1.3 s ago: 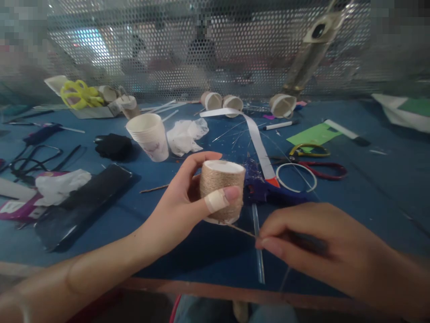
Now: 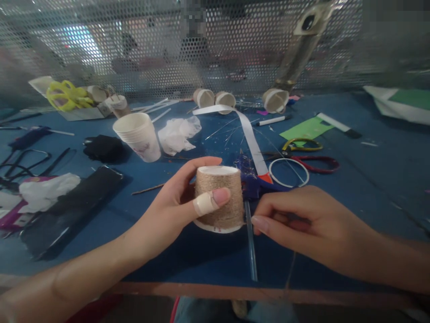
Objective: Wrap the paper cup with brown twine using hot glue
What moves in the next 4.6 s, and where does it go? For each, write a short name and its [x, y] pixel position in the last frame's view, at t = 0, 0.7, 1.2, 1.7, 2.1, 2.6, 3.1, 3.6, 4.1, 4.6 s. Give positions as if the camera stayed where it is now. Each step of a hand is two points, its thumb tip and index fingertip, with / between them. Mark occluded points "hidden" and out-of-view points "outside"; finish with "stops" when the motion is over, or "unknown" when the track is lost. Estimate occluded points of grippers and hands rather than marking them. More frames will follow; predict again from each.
twine-wrapped paper cup: [219, 198] [222, 199] [225, 198] [228, 198] [224, 199] [225, 199] [224, 197] [210, 183] stops
blue hot glue gun: [256, 188] [256, 188] [256, 188] [256, 188] [256, 188] [256, 188] [256, 188] [256, 186] [280, 169] [342, 196]
brown twine strand: [250, 223] [252, 220] [254, 216] [256, 215] [252, 219] [253, 218] [251, 215] [249, 230] [250, 242] [252, 241]
left hand: [227, 189]/[220, 166] [227, 184]/[222, 165] [226, 178]/[223, 162] [229, 180]/[225, 163] [238, 188]/[224, 162] [237, 185]/[223, 163] [241, 186]/[222, 158] [203, 160]/[210, 151] [207, 159]/[222, 165] [210, 160]/[222, 163]
right hand: [249, 221]/[261, 240] [250, 217]/[265, 235] [257, 212]/[263, 226] [257, 211]/[267, 225] [254, 217]/[263, 229] [253, 214]/[266, 230] [258, 210]/[263, 222] [267, 192]/[256, 178] [282, 175]/[284, 162] [283, 196]/[303, 202]

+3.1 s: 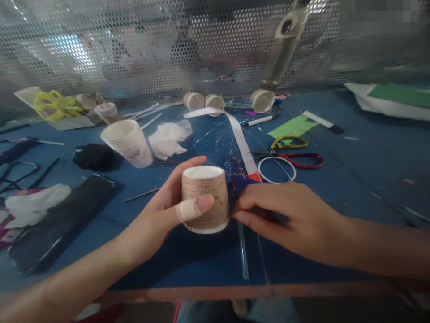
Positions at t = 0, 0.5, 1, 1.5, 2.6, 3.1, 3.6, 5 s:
twine-wrapped paper cup: [205, 199] [192, 187] [194, 184] [193, 187] stops
blue hot glue gun: [243, 184] [242, 185] [263, 168] [314, 191] [315, 229] [314, 231] [311, 232] [310, 232]
brown twine strand: [232, 215] [229, 229] [229, 241] [231, 240] [225, 241] [230, 242] [235, 240] [226, 242]
left hand: [216, 189]/[205, 161] [182, 166]/[193, 155] [187, 165]/[204, 168] [189, 165]/[204, 167] [194, 169]/[207, 166] [192, 176]/[202, 163] [193, 171]/[201, 165] [189, 175]/[199, 163]
right hand: [238, 210]/[244, 221] [253, 191]/[242, 178] [264, 175]/[265, 162] [262, 195]/[279, 199] [271, 219]/[292, 220] [276, 211]/[289, 214] [273, 215]/[283, 218] [277, 213]/[295, 224]

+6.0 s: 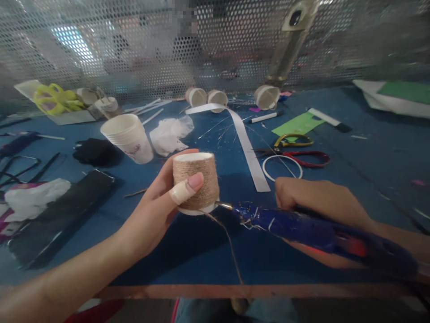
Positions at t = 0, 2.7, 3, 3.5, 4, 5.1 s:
twine-wrapped paper cup: [196, 183] [199, 185] [197, 186] [199, 186] [196, 185] [196, 192]
blue hot glue gun: [318, 233] [322, 235] [321, 235] [322, 237] [264, 190] [243, 186]
brown twine strand: [230, 241] [213, 246] [208, 246] [206, 247] [202, 244] [224, 232]
left hand: [198, 175]/[197, 155] [195, 163]/[201, 154] [196, 157]/[201, 156] [192, 156]/[200, 155] [190, 157]/[195, 152] [205, 185]/[198, 158]
right hand: [281, 216]/[298, 221] [283, 218]/[303, 223] [282, 215]/[302, 220] [282, 217]/[302, 224] [259, 190]/[261, 182] [219, 237]/[236, 260]

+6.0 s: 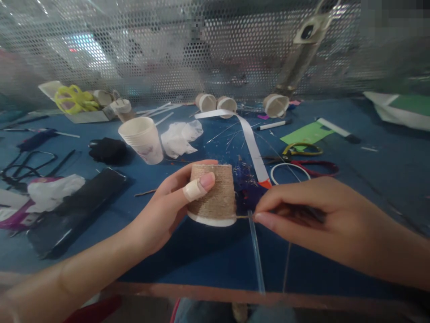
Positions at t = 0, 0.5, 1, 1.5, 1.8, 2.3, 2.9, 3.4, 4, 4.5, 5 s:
twine-wrapped paper cup: [212, 195] [219, 199] [222, 201] [224, 203] [224, 204] [203, 192] [210, 193] [209, 183] [209, 184] [210, 187] [211, 187]
blue hot glue gun: [254, 192] [254, 192] [254, 192] [254, 192] [254, 192] [254, 192] [266, 193] [337, 187] [340, 232] [338, 239] [335, 242]
brown twine strand: [250, 216] [253, 217] [252, 218] [252, 220] [249, 219] [240, 242] [239, 247] [242, 243] [238, 245] stops
left hand: [213, 169]/[218, 166] [220, 171]/[225, 167] [221, 177]/[226, 169] [224, 180]/[228, 170] [227, 184]/[227, 168] [202, 171]/[207, 151] [209, 168]/[217, 164] [204, 159]/[209, 156] [207, 163]/[210, 155] [213, 163]/[208, 153] [216, 164]/[208, 153]
right hand: [256, 216]/[266, 234] [254, 215]/[264, 233] [255, 215]/[264, 231] [256, 217]/[265, 233] [253, 218]/[261, 231] [257, 185]/[268, 189] [283, 194]/[269, 183] [282, 195]/[300, 209] [295, 223]/[317, 236] [295, 231]/[318, 241] [289, 229]/[313, 240]

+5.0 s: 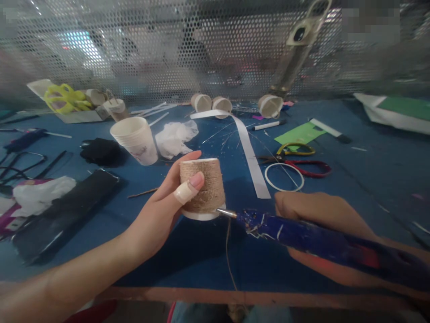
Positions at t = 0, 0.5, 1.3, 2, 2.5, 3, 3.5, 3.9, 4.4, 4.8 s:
twine-wrapped paper cup: [202, 188] [203, 187] [201, 189] [200, 188] [204, 189] [202, 189] [198, 186] [197, 191] [206, 199] [214, 204]
blue hot glue gun: [322, 241] [325, 245] [324, 247] [323, 245] [324, 249] [323, 247] [319, 237] [257, 190] [256, 194] [256, 194]
brown twine strand: [227, 249] [228, 249] [227, 250] [227, 248] [229, 249] [226, 247] [220, 246] [220, 249] [234, 243] [247, 247]
left hand: [206, 165]/[200, 153] [209, 168]/[198, 153] [206, 171]/[199, 154] [199, 178]/[200, 155] [200, 180]/[200, 156] [203, 169]/[200, 155] [198, 165]/[198, 155] [188, 162]/[198, 157] [205, 181]/[205, 163] [218, 193]/[215, 170]
right hand: [279, 229]/[302, 240] [280, 226]/[306, 238] [283, 229]/[305, 240] [282, 228]/[305, 239] [280, 241]/[309, 237] [283, 227]/[306, 241] [281, 224]/[305, 231] [252, 200]/[252, 167] [252, 276]/[222, 235] [256, 269]/[263, 271]

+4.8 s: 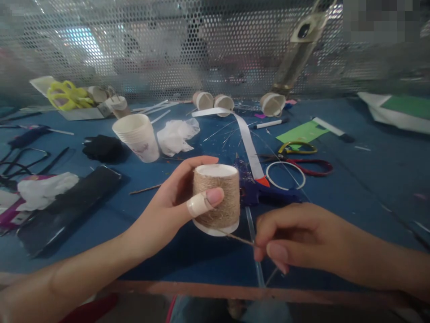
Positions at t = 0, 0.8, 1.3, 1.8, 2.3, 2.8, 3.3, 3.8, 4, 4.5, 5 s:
twine-wrapped paper cup: [216, 199] [225, 207] [227, 208] [230, 208] [233, 207] [231, 205] [225, 203] [225, 203] [217, 192] [205, 188] [198, 183]
blue hot glue gun: [256, 193] [256, 193] [256, 193] [256, 193] [256, 193] [256, 193] [256, 193] [256, 193] [256, 193] [259, 190] [327, 205]
brown twine strand: [248, 242] [264, 232] [263, 226] [263, 223] [263, 222] [261, 219] [257, 219] [287, 245] [259, 231] [231, 244] [221, 245]
left hand: [220, 189]/[217, 166] [229, 189]/[228, 174] [230, 189]/[228, 171] [230, 188]/[231, 171] [229, 193]/[233, 171] [228, 190]/[228, 168] [231, 194]/[223, 164] [223, 190]/[221, 158] [213, 177]/[217, 157] [202, 165]/[215, 160] [196, 157]/[210, 158]
right hand: [257, 262]/[264, 265] [267, 233]/[267, 243] [264, 222]/[271, 236] [261, 220]/[266, 232] [261, 220]/[271, 233] [259, 217]/[267, 230] [259, 218]/[263, 230] [305, 255]/[300, 268] [286, 209]/[262, 208] [278, 197]/[260, 184] [277, 206]/[291, 214]

